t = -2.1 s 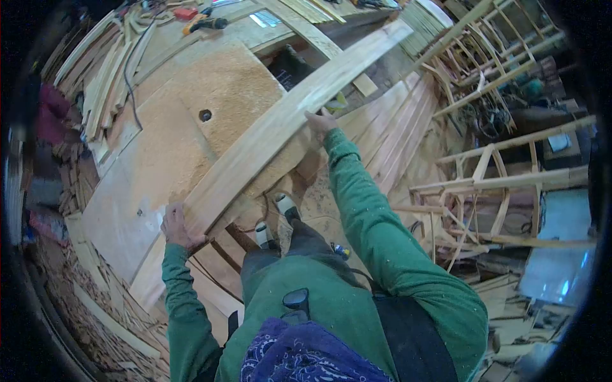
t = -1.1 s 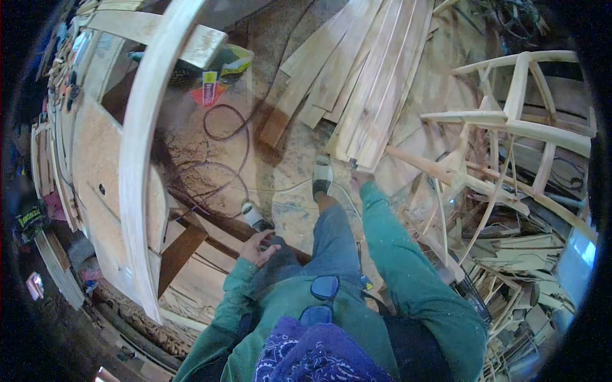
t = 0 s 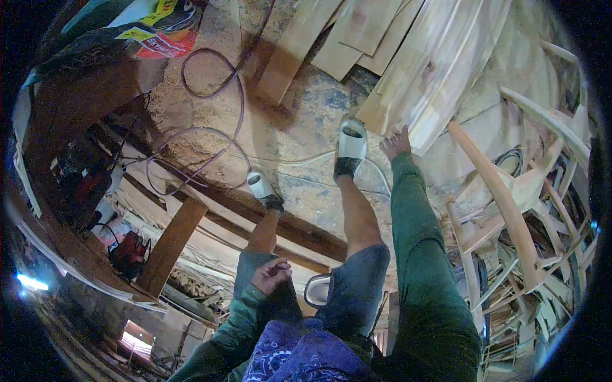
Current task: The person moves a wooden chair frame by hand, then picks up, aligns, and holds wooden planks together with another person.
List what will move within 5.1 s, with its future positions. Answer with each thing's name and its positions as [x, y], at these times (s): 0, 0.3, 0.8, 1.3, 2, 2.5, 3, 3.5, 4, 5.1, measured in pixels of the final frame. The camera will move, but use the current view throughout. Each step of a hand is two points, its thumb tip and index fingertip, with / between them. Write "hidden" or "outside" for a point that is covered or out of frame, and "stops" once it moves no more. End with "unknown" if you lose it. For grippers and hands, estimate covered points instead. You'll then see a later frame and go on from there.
pair of long knotty wooden planks: [424, 48] [425, 48] [459, 44] [509, 26] hidden hidden outside [238, 343] [217, 364] outside
left hand: [288, 273]/[287, 262] [295, 245]/[289, 225] [391, 165]/[381, 147] [393, 173]/[382, 166] [449, 352]/[437, 296] outside/[258, 355] [199, 357]/[196, 342] outside outside unknown
right hand: [408, 126]/[393, 130] [402, 135]/[394, 131] [403, 193]/[396, 179] [423, 253]/[416, 235] [383, 352]/[375, 342] [378, 377]/[369, 365] [323, 294]/[319, 289] [214, 311]/[239, 223] [133, 367]/[179, 238] unknown

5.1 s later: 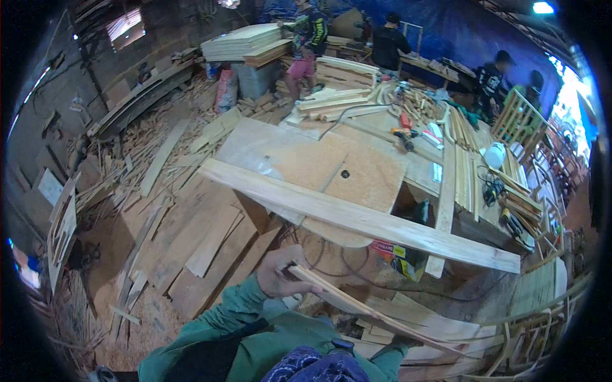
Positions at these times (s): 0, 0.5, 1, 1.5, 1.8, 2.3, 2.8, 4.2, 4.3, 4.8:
pair of long knotty wooden planks: [382, 322] [368, 304] [352, 253] [328, 207] [322, 203] [323, 203] [321, 203] [323, 203] stops
left hand: [317, 291]/[305, 271] [264, 248]/[251, 240] [226, 193]/[223, 194] [213, 171]/[204, 176] [213, 166]/[205, 173] [216, 162]/[209, 168] [209, 163]/[204, 167] [252, 196]/[273, 175] [253, 197]/[273, 177] [261, 201]/[277, 172]
right hand: [426, 326]/[417, 320] [424, 324]/[417, 316] [401, 277]/[398, 276] [344, 225]/[346, 231] [326, 213]/[331, 218] [319, 211]/[323, 216] [307, 211]/[310, 217] [353, 226]/[355, 199] [353, 225]/[356, 200] [362, 219]/[361, 202]

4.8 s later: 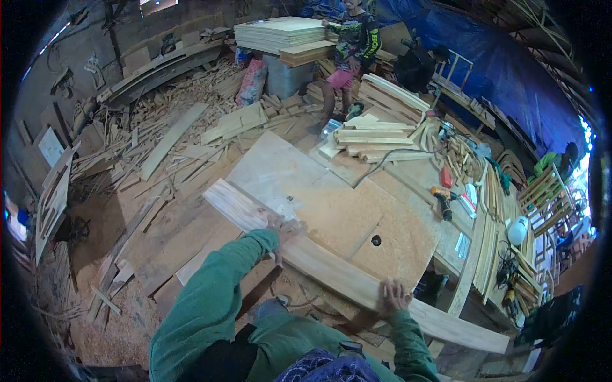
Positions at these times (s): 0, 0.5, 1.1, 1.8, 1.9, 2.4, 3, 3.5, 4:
pair of long knotty wooden planks: [352, 282] [356, 288] [370, 298] [370, 298] [370, 299] [377, 301] [379, 300] [359, 289] [370, 290]
left hand: [276, 262]/[301, 229] [286, 266]/[307, 232] [291, 269]/[308, 231] [288, 269]/[307, 233] stops
right hand: [383, 300]/[387, 283] [391, 313]/[399, 288] [389, 316]/[403, 287] [390, 316]/[403, 286] [391, 315]/[403, 286] [390, 316]/[404, 286] [396, 311]/[402, 288] [364, 309]/[391, 288] [324, 345]/[350, 338]

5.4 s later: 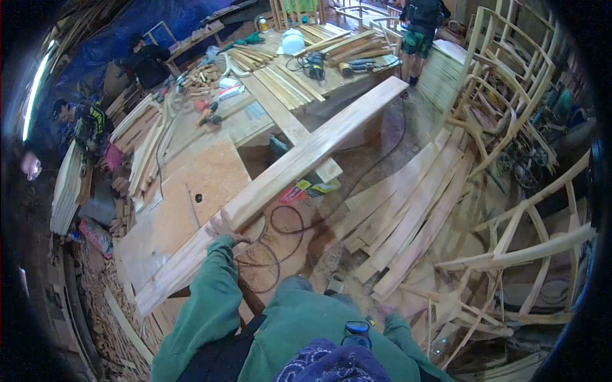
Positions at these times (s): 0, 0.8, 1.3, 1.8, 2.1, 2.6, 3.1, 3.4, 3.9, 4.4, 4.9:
left hand: [249, 242]/[221, 210] [257, 224]/[226, 199] [314, 176]/[286, 150] [313, 172]/[286, 149] [315, 169]/[285, 148] [343, 158]/[312, 141] [356, 180]/[331, 176] [370, 179]/[350, 182] [389, 246]/[375, 243] [370, 232]/[367, 238] [365, 240]/[360, 247]
right hand: [378, 306]/[375, 306] [389, 298]/[390, 295] [403, 225]/[403, 228] [406, 154]/[406, 157] [429, 185]/[426, 182] [425, 135]/[423, 138] [424, 139]/[428, 142] [415, 145]/[414, 144] [369, 97]/[372, 99] [310, 8]/outside [352, 91]/[343, 91]

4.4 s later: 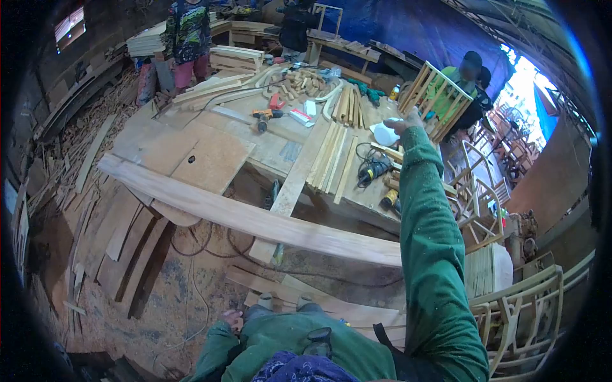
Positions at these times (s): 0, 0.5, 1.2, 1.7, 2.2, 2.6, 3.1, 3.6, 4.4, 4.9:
left hand: [241, 312]/[238, 312] [230, 311]/[227, 310] [297, 255]/[298, 219] [304, 257]/[302, 218] [297, 255]/[302, 219] [295, 249]/[297, 216] [329, 250]/[322, 226] [406, 260]/[397, 250] [469, 251]/[467, 244] [516, 240]/[519, 244]
right hand: [386, 123]/[412, 110] [343, 228]/[342, 218] [346, 328]/[345, 330] [368, 331]/[366, 330] [381, 337]/[380, 335] [384, 347]/[382, 347] [465, 266]/[472, 253] [481, 180]/[488, 162] [464, 247]/[463, 246] [469, 269]/[467, 271]

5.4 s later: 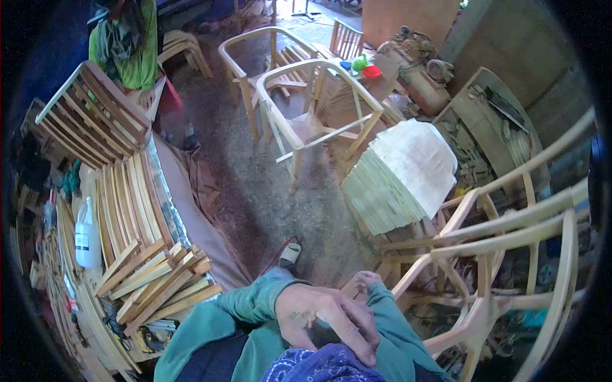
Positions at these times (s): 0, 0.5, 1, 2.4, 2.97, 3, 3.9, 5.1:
left hand: [319, 365]/[369, 360] [276, 102]/[295, 113] [386, 24]/[391, 7] [346, 46]/[346, 47] [337, 202]/[310, 191] [344, 205]/[316, 193] [374, 185]/[347, 173] [368, 269]/[361, 284]
right hand: [359, 274]/[358, 274] [366, 267]/[365, 268] [373, 201]/[370, 202] [340, 148]/[338, 149] [300, 131]/[291, 132] [297, 132]/[288, 132] [271, 161]/[257, 172] unknown

